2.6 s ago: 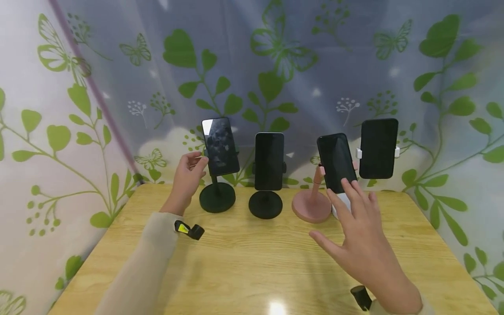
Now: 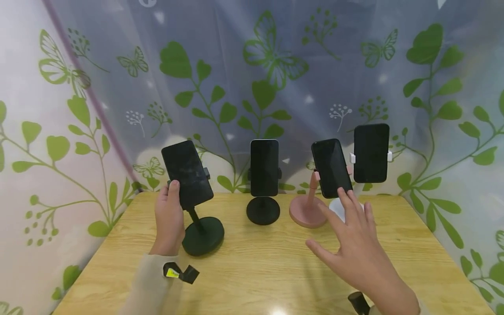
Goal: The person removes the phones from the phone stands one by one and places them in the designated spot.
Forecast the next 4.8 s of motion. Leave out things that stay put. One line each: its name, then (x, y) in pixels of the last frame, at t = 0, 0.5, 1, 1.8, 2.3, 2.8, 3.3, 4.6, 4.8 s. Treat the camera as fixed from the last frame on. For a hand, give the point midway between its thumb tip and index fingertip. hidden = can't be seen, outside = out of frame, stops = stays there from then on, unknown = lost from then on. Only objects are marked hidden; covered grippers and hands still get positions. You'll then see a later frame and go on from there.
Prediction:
dark green phone stand: (196, 217) (174, 241) (224, 256) (279, 268) (275, 270) (266, 260) stops
black smartphone: (187, 174) (176, 193) (226, 204) (290, 220) (291, 227) stops
left hand: (177, 178) (171, 202) (220, 212) (279, 226) (280, 231) (266, 226) (268, 229) (270, 235) (270, 235)
right hand: (309, 219) (312, 219) (314, 220) (315, 219) (311, 223) (312, 213) (306, 222) (305, 232) (304, 231)

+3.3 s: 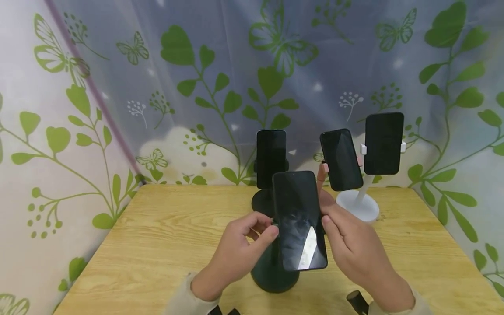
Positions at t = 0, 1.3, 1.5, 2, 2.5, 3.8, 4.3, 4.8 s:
right hand: (316, 216) (314, 227) (313, 226) (312, 227) (309, 228) (315, 197) (288, 181) (273, 182)

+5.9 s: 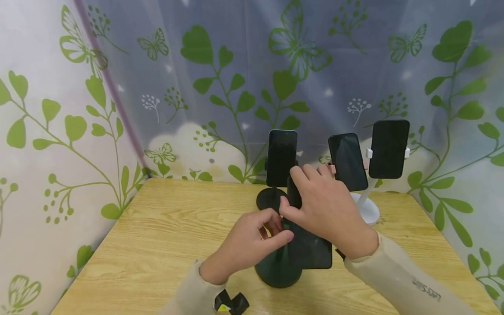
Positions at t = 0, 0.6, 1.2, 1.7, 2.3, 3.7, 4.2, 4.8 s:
dark green phone stand: (280, 255) (277, 259) (274, 263) (274, 263) (273, 263) stops
black smartphone: (308, 220) (305, 226) (303, 230) (302, 230) (301, 230) (303, 233) (304, 234) (305, 240)
left hand: (286, 229) (281, 233) (275, 240) (273, 239) (274, 239) (272, 243) (274, 245) (277, 244)
right hand: (291, 190) (288, 194) (284, 199) (282, 200) (278, 197) (281, 201) stops

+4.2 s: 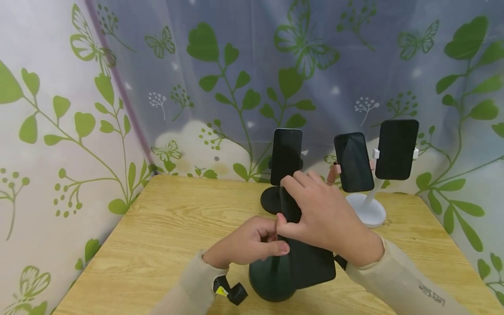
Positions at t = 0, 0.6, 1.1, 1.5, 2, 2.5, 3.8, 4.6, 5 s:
black smartphone: (307, 234) (308, 240) (308, 242) (308, 242) (308, 243) (308, 242) (307, 243) (310, 250) (323, 259)
left hand: (277, 244) (279, 243) (279, 241) (280, 241) (282, 242) (282, 242) (282, 241) (284, 240) (287, 241)
right hand: (284, 201) (284, 204) (283, 202) (283, 200) (282, 201) (282, 200) (280, 201) (286, 208) (304, 219)

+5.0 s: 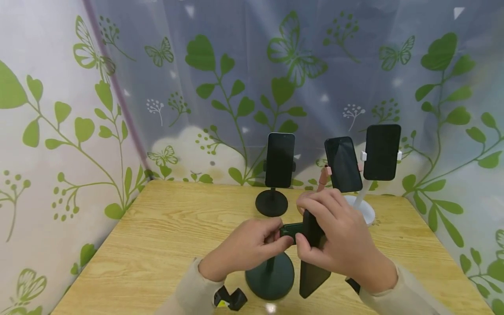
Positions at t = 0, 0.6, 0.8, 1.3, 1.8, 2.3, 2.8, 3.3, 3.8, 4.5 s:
black smartphone: (314, 249) (341, 254) (348, 255) (354, 259) (354, 263) (353, 266) (352, 265) (354, 266) stops
right hand: (297, 213) (335, 229) (342, 231) (348, 232) (344, 234) (340, 236) (336, 234) (332, 232) (330, 235) (330, 237)

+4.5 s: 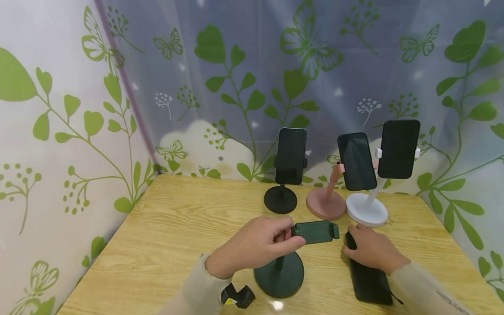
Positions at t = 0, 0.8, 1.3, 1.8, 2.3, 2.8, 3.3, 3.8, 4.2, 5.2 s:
dark green phone stand: (281, 258) (282, 259) (283, 259) (283, 258) (283, 257) (283, 257) (283, 257) (282, 259) (287, 252) (236, 208)
left hand: (291, 238) (292, 238) (290, 238) (289, 239) (291, 238) (296, 237) (297, 238) (299, 235) (294, 222) (227, 172)
right hand: (340, 236) (340, 236) (325, 212) (329, 203) (335, 202) (333, 202) (332, 201) (333, 201) stops

